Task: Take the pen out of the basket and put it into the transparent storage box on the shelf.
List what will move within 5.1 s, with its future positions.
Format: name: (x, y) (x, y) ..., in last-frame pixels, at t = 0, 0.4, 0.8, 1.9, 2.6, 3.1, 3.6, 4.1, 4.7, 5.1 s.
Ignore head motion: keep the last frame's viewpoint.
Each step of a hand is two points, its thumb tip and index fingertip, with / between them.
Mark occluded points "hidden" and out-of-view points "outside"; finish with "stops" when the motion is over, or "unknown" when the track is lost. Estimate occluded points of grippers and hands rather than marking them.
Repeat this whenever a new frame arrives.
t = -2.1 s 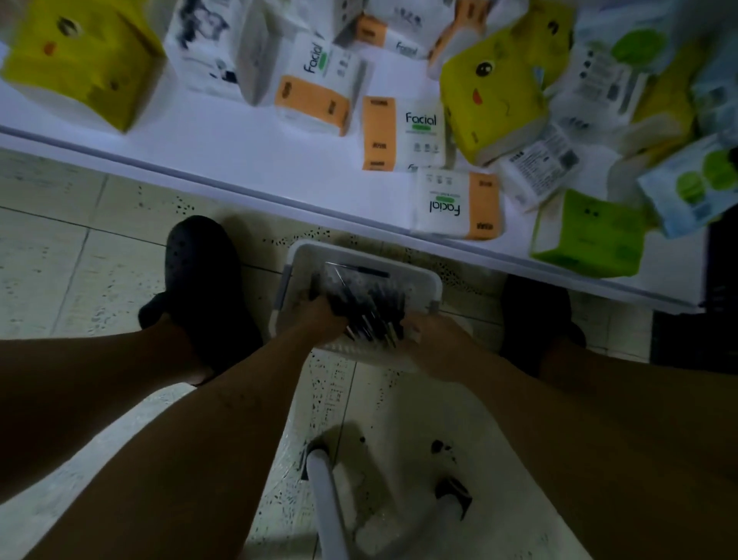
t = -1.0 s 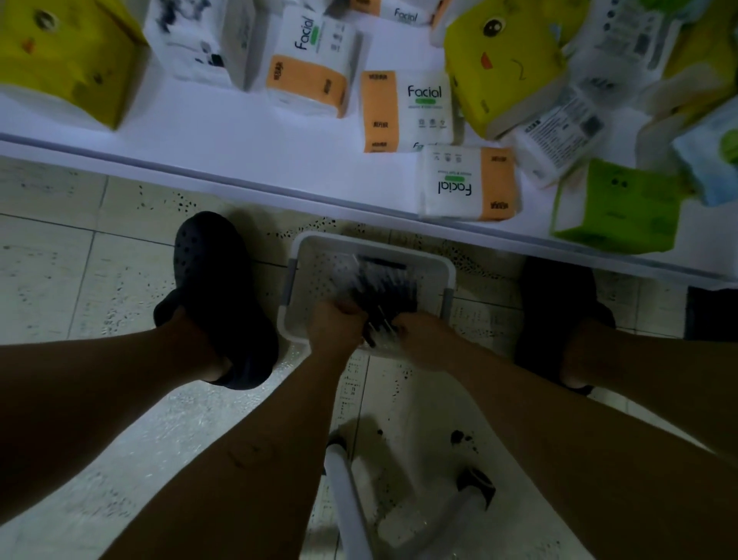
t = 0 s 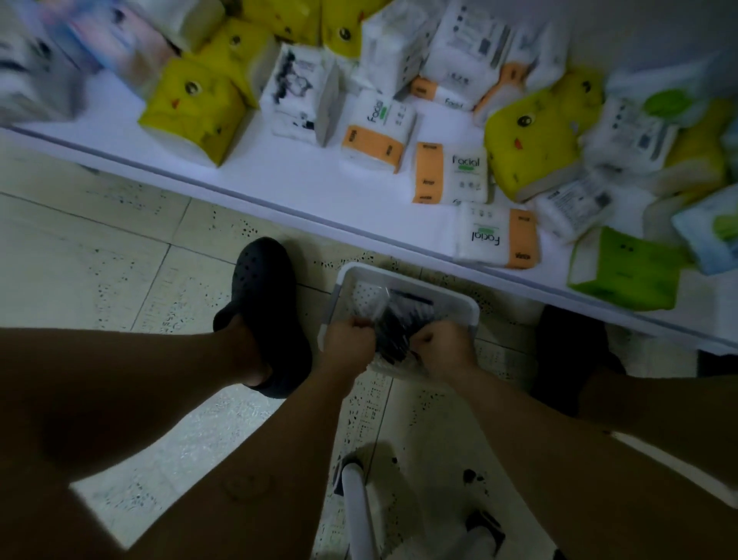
black pen with pale end in clear sleeve: (371, 330) (399, 293) (483, 241) hidden hidden hidden hidden hidden hidden hidden
black pen in clear sleeve: (411, 339) (458, 310) (570, 266) hidden hidden hidden hidden hidden hidden hidden
left hand: (370, 332)/(377, 328) (412, 286)/(415, 300) (530, 225)/(523, 243) unknown
right hand: (416, 344)/(409, 350) (463, 339)/(452, 333) (582, 286)/(570, 289) unknown

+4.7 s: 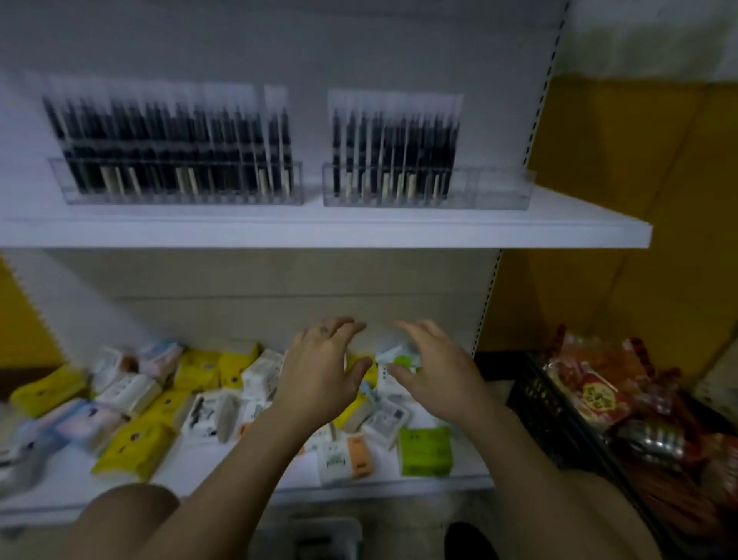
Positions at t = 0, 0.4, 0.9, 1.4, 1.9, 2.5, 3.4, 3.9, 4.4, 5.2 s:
black pen with pale end in clear sleeve: hidden hidden hidden hidden hidden outside (281, 525) (331, 444) (386, 372) (479, 158)
black pen with pale end in clear sleeve: hidden hidden hidden hidden hidden hidden (337, 518) (369, 454) (419, 374) (503, 165)
left hand: (372, 353)/(363, 317) (339, 458)/(330, 420) (291, 552)/(282, 521) outside outside outside (281, 526)/(283, 509) (335, 435)/(335, 446) (393, 337)/(390, 338) (500, 110)/(510, 65)
right hand: (387, 356)/(392, 311) (357, 465)/(359, 425) (337, 556)/(337, 525) outside outside outside (333, 518)/(331, 543) (366, 454)/(357, 458) (405, 342)/(407, 343) (508, 127)/(524, 77)

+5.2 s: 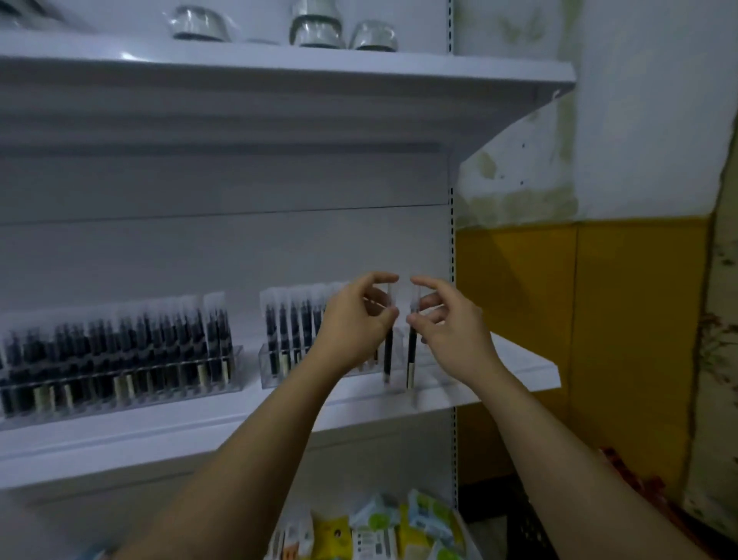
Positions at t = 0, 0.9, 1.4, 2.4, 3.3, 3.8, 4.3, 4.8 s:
black pen with pale end in clear sleeve: (389, 341) (384, 305) (382, 310) (378, 322) hidden hidden hidden hidden
black pen with pale end in clear sleeve: (412, 341) (396, 296) (391, 309) (391, 314) (391, 314) hidden hidden hidden
left hand: (396, 305)/(397, 272) (392, 272)/(389, 259) (381, 274)/(382, 267) (361, 344)/(360, 308) outside outside outside outside
right hand: (408, 313)/(411, 278) (395, 270)/(398, 247) (398, 308)/(387, 268) (372, 347)/(377, 293) outside outside outside outside

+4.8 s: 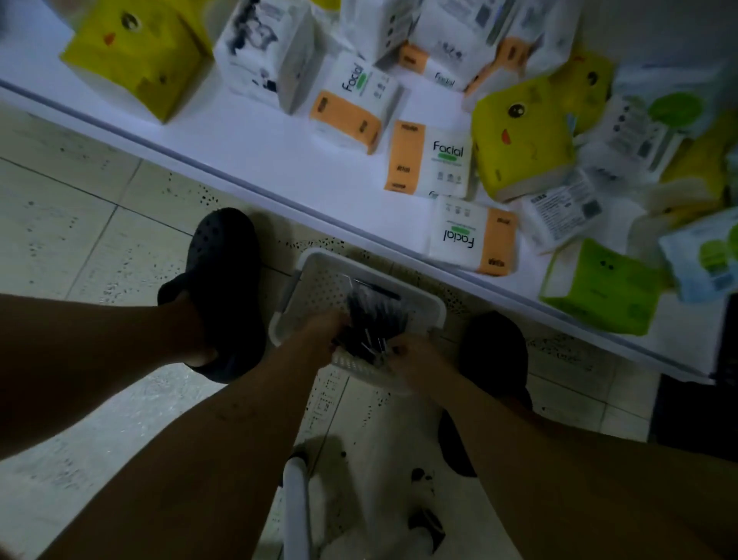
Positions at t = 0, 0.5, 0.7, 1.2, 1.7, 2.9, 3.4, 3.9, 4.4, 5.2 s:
black pen in clear sleeve: hidden hidden hidden (314, 320) (300, 324) (408, 303) hidden hidden hidden hidden
left hand: (351, 326)/(351, 324) (354, 324)/(353, 317) (351, 319)/(349, 319) (316, 326)/(317, 304) (297, 318)/(305, 306) (469, 259)/(457, 259) unknown
right hand: (386, 356)/(383, 360) (386, 354)/(383, 359) (388, 351)/(391, 359) (360, 351)/(353, 350) (332, 352)/(344, 333) (524, 307)/(526, 332) unknown

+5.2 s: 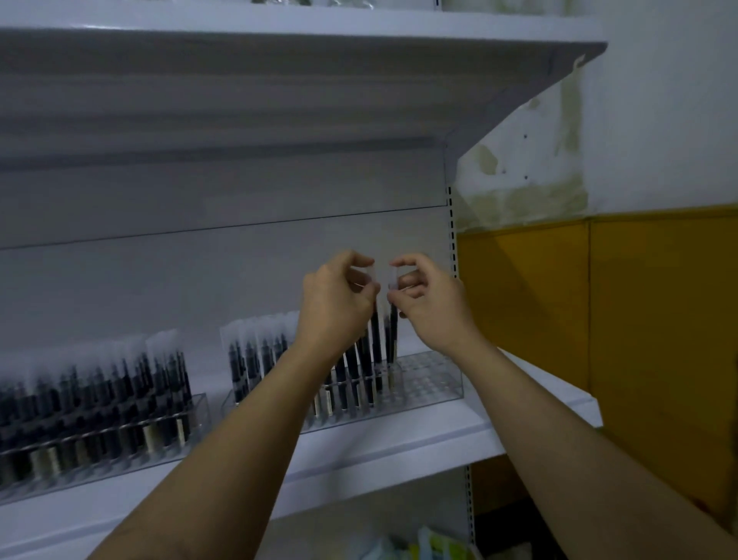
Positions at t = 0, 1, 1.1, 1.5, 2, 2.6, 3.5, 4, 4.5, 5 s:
black pen in clear sleeve: (375, 321) (375, 346) (376, 347) (377, 349) (366, 361) hidden hidden hidden hidden hidden
black pen with pale end in clear sleeve: (393, 318) (386, 343) (388, 345) (388, 346) (385, 351) hidden hidden hidden hidden hidden
left hand: (375, 279)/(371, 262) (373, 298)/(369, 285) (374, 301)/(371, 286) (378, 310)/(369, 294) (358, 342)/(354, 301) outside outside outside outside outside
right hand: (387, 290)/(390, 264) (401, 352)/(380, 288) (401, 353)/(382, 288) (404, 357)/(382, 289) (389, 369)/(395, 302) outside/(331, 555) outside outside outside outside

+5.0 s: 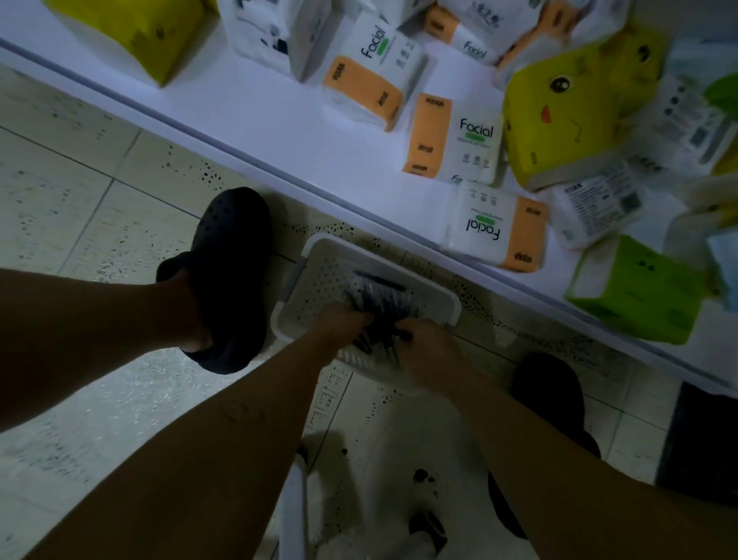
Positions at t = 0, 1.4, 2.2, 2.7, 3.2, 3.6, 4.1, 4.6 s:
black pen in clear sleeve: hidden (315, 356) (362, 304) outside hidden hidden hidden hidden
black pen in clear sleeve: hidden hidden (474, 348) outside hidden hidden hidden hidden
left hand: (371, 319)/(369, 320) (331, 290)/(336, 299) (400, 290)/(400, 293) unknown
right hand: (399, 341)/(394, 328) (378, 348)/(390, 362) (452, 338)/(447, 380) unknown

